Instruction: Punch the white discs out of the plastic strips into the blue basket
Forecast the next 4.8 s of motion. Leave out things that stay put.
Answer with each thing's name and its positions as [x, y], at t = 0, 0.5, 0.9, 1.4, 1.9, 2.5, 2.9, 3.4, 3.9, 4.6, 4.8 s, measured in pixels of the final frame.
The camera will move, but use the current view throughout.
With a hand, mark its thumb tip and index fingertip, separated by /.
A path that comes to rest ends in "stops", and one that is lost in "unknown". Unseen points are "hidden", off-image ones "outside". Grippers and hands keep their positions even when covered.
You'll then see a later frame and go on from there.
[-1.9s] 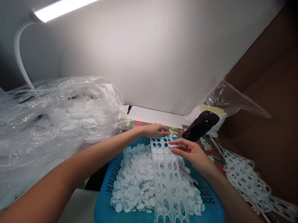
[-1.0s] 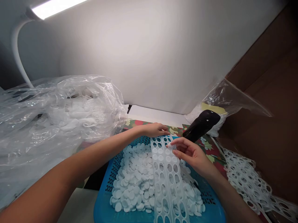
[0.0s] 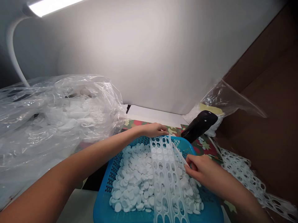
thin white plastic stick: [181, 156] [205, 136] [197, 138] [184, 146] [229, 155] hidden hidden hidden hidden hidden hidden
right hand: [185, 166]/[195, 174] [191, 142]/[189, 140] [185, 145]/[182, 143] [175, 151]/[172, 152] [197, 152]/[191, 145] [178, 150]/[177, 150] [173, 150]/[172, 149] [173, 150]/[170, 148] [167, 149]/[169, 148] [177, 140]/[176, 142] [179, 137]/[179, 139]

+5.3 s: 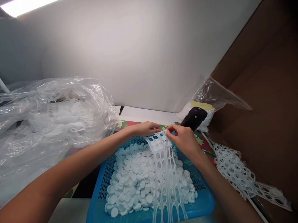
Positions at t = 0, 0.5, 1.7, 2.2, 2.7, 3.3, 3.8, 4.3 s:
right hand: [170, 130]/[168, 133] [176, 144]/[175, 146] [171, 143]/[169, 146] [171, 136]/[167, 139] [174, 133]/[172, 135] [162, 152]/[160, 154] [167, 140]/[166, 143] [167, 132]/[164, 133]

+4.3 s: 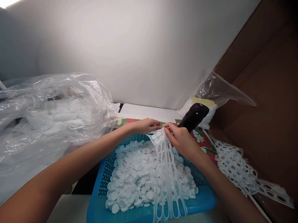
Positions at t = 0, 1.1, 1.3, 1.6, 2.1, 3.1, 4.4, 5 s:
white perforated plastic strip: [166, 170] [162, 174] [162, 174] [164, 173] [162, 173] [162, 175] stops
right hand: [167, 129]/[163, 130] [157, 150]/[156, 153] [158, 147]/[159, 151] [161, 137]/[160, 140] [161, 136]/[158, 136] [150, 151]/[149, 150] [159, 132]/[157, 134] [156, 140]/[153, 142]

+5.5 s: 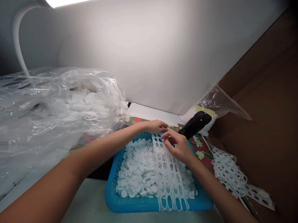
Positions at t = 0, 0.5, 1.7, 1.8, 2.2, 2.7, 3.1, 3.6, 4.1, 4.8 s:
right hand: [166, 142]/[163, 142] [159, 153]/[156, 153] [161, 152]/[158, 151] [161, 154]/[157, 151] [158, 154]/[156, 154] [167, 138]/[164, 140] [172, 130]/[170, 133] [166, 143]/[164, 142] [164, 154]/[162, 152] [166, 152]/[162, 154]

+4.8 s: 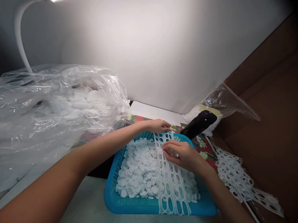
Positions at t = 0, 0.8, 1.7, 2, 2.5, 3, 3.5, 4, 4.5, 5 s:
right hand: [167, 153]/[164, 154] [166, 138]/[165, 141] [175, 150]/[174, 149] [171, 159]/[169, 155] [171, 154]/[171, 155] [173, 156]/[171, 155] [172, 156]/[170, 156] [175, 159]/[173, 156] [181, 154]/[183, 151] [186, 150]/[195, 147]

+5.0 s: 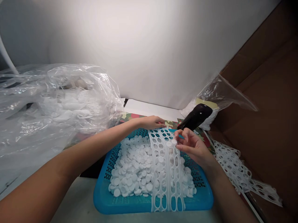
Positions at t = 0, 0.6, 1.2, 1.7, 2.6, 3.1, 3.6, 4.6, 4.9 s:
right hand: [180, 146]/[189, 142] [180, 152]/[187, 146] [186, 160]/[187, 151] [185, 175]/[186, 160] [174, 154]/[181, 146] [182, 149]/[194, 146] [178, 151]/[182, 148] [171, 169]/[157, 156] [188, 158]/[184, 156]

